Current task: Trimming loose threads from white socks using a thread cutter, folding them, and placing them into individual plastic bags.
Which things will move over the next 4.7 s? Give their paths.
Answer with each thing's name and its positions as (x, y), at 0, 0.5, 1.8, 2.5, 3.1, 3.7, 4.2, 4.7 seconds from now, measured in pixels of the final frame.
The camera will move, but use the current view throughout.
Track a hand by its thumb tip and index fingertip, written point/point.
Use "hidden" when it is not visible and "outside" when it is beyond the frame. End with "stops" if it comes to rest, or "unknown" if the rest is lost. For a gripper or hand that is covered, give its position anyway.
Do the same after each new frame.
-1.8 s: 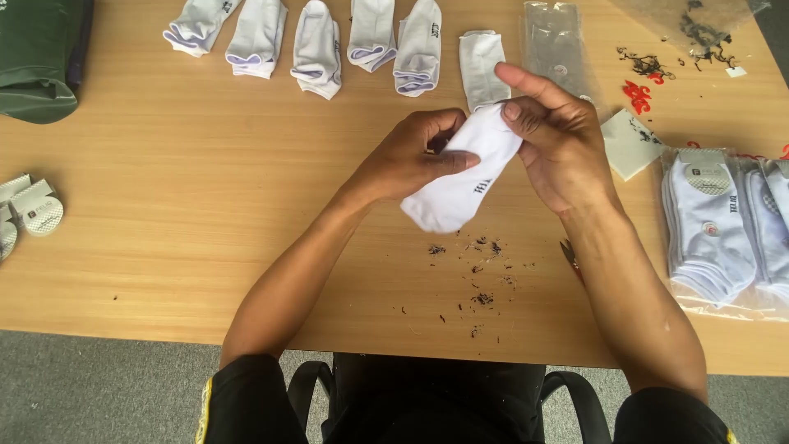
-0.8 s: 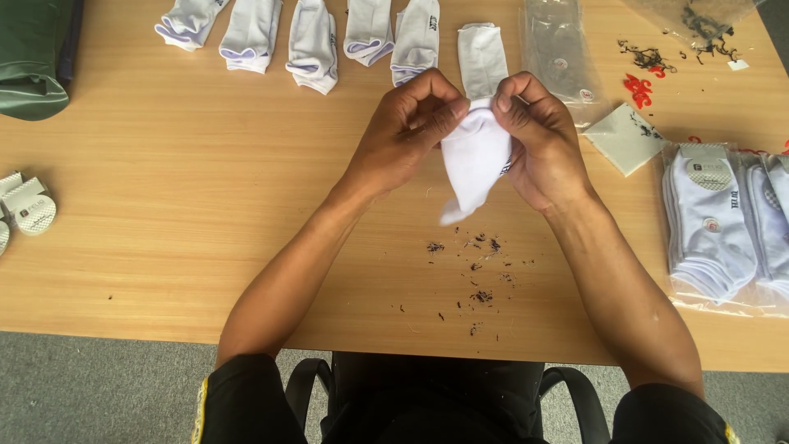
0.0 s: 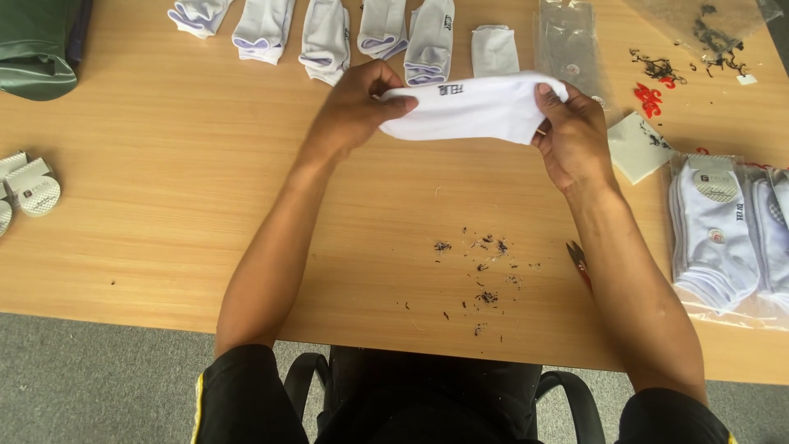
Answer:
white ankle sock with black logo: (471, 110) (448, 138) (420, 150) (437, 157) stops
white inside-out ankle sock: (494, 53) (494, 53) (494, 53) (495, 66) (525, 45) (501, 108) (477, 72) (484, 83)
left hand: (414, 102)/(398, 96) (401, 117)/(388, 113) (398, 151)/(408, 129) (407, 168)/(390, 125) (427, 144)/(427, 145) (482, 103)/(479, 97) (459, 60)/(459, 53) (459, 66)/(458, 66)
right hand: (538, 85)/(532, 86) (525, 99)/(521, 126) (473, 157)/(474, 125) (517, 113)/(509, 85) (557, 29)/(550, 34) (509, 83)/(502, 66) (512, 90)/(506, 82) (517, 68)/(523, 34)

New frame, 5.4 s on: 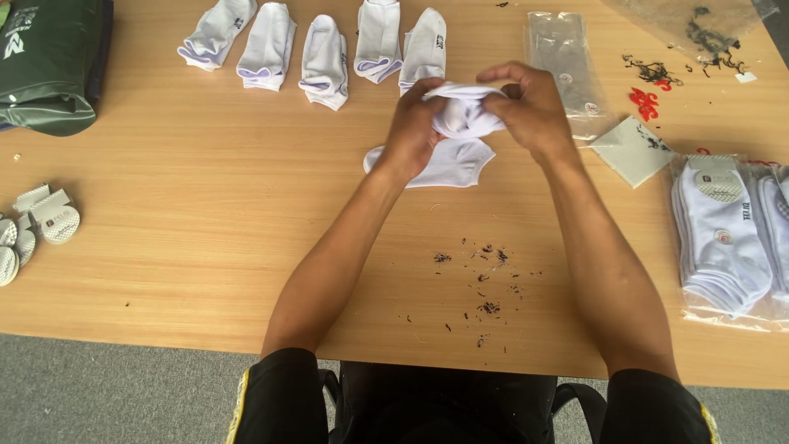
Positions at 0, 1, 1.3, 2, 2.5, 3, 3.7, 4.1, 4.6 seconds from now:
white inside-out ankle sock: (465, 110) (479, 100) (469, 94) (454, 141) (473, 147) (472, 153) (456, 149) (462, 155) (474, 148)
red-handled thread cutter: (581, 273) (581, 273) (581, 273) (581, 273) (581, 273) (581, 273) (584, 270) (595, 247) (564, 87)
left hand: (448, 99)/(448, 82) (429, 58)/(401, 74) (403, 62)/(388, 61) (479, 97)/(459, 61) (472, 104)/(468, 105) (480, 111)/(450, 121) (455, 99)/(466, 88) (464, 106)/(477, 96) (474, 109)/(483, 108)
right hand: (487, 100)/(475, 81) (516, 128)/(524, 104) (531, 111)/(546, 95) (495, 105)/(479, 96) (510, 112)/(525, 98) (523, 124)/(531, 110) (580, 282)/(599, 279) (594, 260)/(595, 252) (522, 98)/(519, 88)

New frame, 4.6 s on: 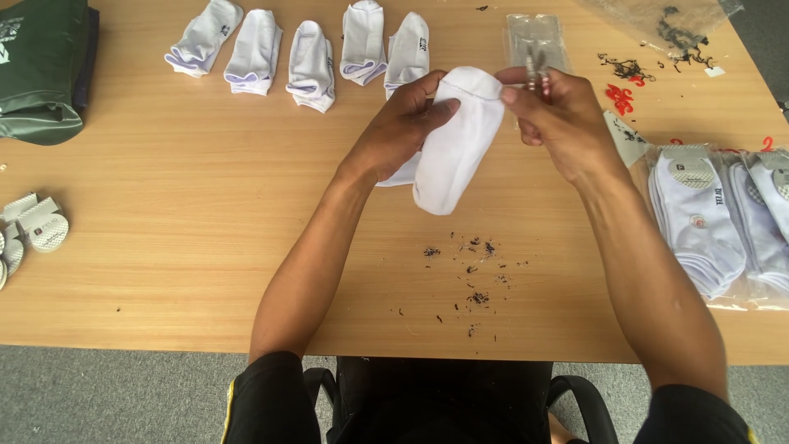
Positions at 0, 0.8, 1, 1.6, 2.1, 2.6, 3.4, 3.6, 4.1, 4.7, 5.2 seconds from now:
white inside-out ankle sock: (457, 141) (440, 142) (438, 122) (425, 143) (416, 224) (387, 286) (393, 302) (391, 309) (396, 308) (397, 303) (400, 298)
red-handled thread cutter: (538, 76) (515, 79) (492, 109) (513, 93) (492, 144) (439, 225) (422, 256) (423, 261) (422, 262) (425, 251) (429, 242)
left hand: (456, 104)/(466, 102) (445, 87)/(450, 91) (420, 64)/(426, 72) (426, 90)/(421, 92) (410, 189)/(416, 190) (382, 243)/(392, 269) (392, 264)/(409, 276) (392, 269)/(401, 289) (394, 275)/(395, 303) (401, 263)/(390, 293) (409, 252)/(400, 284)
right hand: (502, 93)/(499, 83) (477, 92)/(485, 88) (456, 131)/(472, 131) (478, 107)/(473, 92) (456, 152)/(450, 147) (433, 223)/(450, 212) (419, 260)/(442, 236) (419, 259)/(441, 241) (423, 263)/(444, 247) (424, 254)/(448, 237) (428, 247)/(448, 223)

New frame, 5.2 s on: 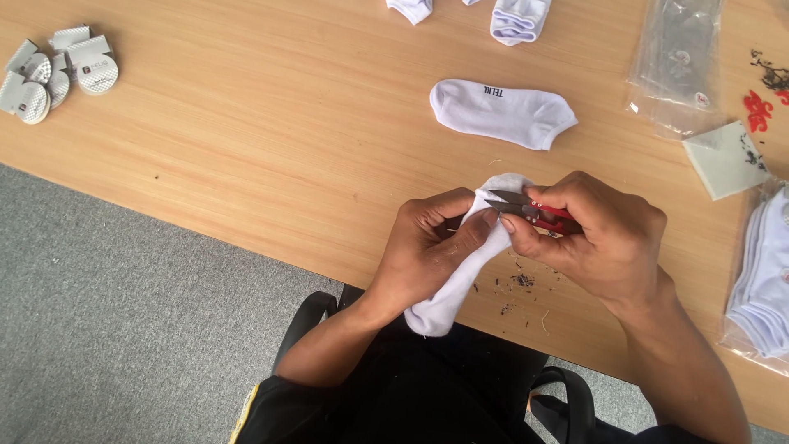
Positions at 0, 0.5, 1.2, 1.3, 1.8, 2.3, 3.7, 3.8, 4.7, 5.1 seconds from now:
white inside-out ankle sock: (467, 261) (478, 252) (485, 251) (485, 251) (510, 199) (581, 116) (592, 87) (596, 98) (521, 111) (507, 147)
red-handled thread cutter: (536, 213) (553, 201) (558, 198) (559, 197) (641, 150) (723, 104) (678, 101) (692, 99) (675, 109) (667, 160)
left hand: (493, 215)/(471, 246) (507, 205)/(474, 236) (520, 202)/(475, 232) (518, 199)/(481, 233) (543, 153)/(528, 186) (607, 55)/(610, 79) (585, 103)/(596, 80) (586, 113)/(598, 100) (472, 72)/(493, 67) (453, 120)/(482, 101)
right hand: (507, 214)/(540, 195) (527, 207)/(552, 189) (534, 199)/(560, 185) (535, 192)/(558, 188) (614, 147)/(631, 153) (665, 94)/(690, 112) (602, 119)/(663, 118) (616, 118)/(676, 120) (602, 142)/(651, 134) (594, 186)/(636, 185)

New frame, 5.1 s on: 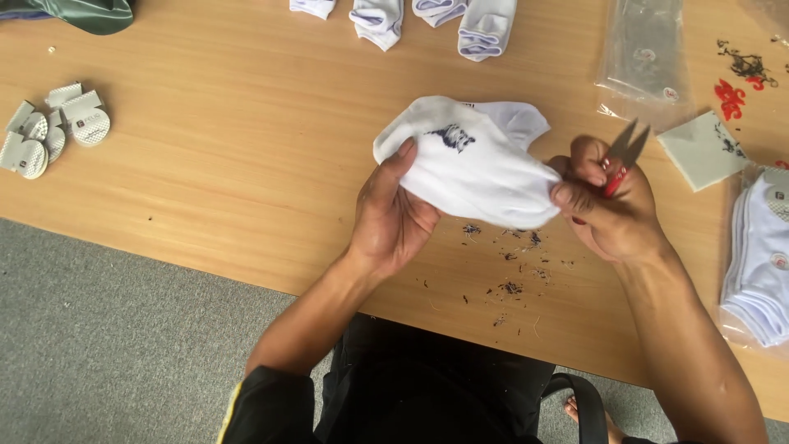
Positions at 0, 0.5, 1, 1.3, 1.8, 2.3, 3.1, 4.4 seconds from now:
white inside-out ankle sock: (469, 163) (460, 199) (478, 208) (484, 215) (491, 221) (491, 224) (490, 228) (486, 234)
red-handled thread cutter: (621, 163) (553, 219) (545, 235) (549, 238) (555, 243) (554, 244) (552, 246) (543, 248)
left hand: (412, 144)/(440, 122) (467, 231)/(454, 186) (487, 242)/(489, 207) (496, 249)/(501, 213) (503, 254)/(508, 228) (502, 254)/(511, 229) (501, 254)/(508, 224) (504, 259)/(514, 234)
right hand: (557, 193)/(596, 189) (526, 218)/(552, 208) (513, 234)/(550, 230) (521, 233)/(550, 230) (526, 238)/(557, 233) (521, 241)/(562, 236) (518, 241)/(560, 240) (515, 244)/(553, 244)

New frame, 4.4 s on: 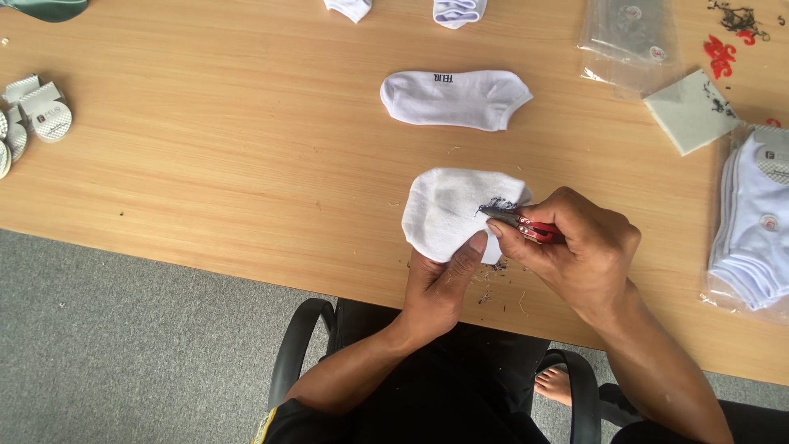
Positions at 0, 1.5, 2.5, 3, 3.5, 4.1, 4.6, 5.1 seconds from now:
red-handled thread cutter: (523, 224) (525, 219) (529, 222) (529, 223) (527, 226) (552, 214) (524, 223) (522, 224)
left hand: (481, 239)/(491, 211) (454, 230)/(463, 195) (463, 237)/(472, 199) (468, 241)/(476, 203) (472, 242)/(484, 215) (457, 232)/(467, 200) (447, 223)/(468, 198) (454, 230)/(472, 201)
right hand: (494, 222)/(532, 220) (499, 214)/(534, 222) (497, 220)/(539, 223) (501, 216)/(539, 223) (497, 223)/(537, 225) (518, 215)/(559, 208) (490, 223)/(534, 218) (494, 218)/(534, 222)

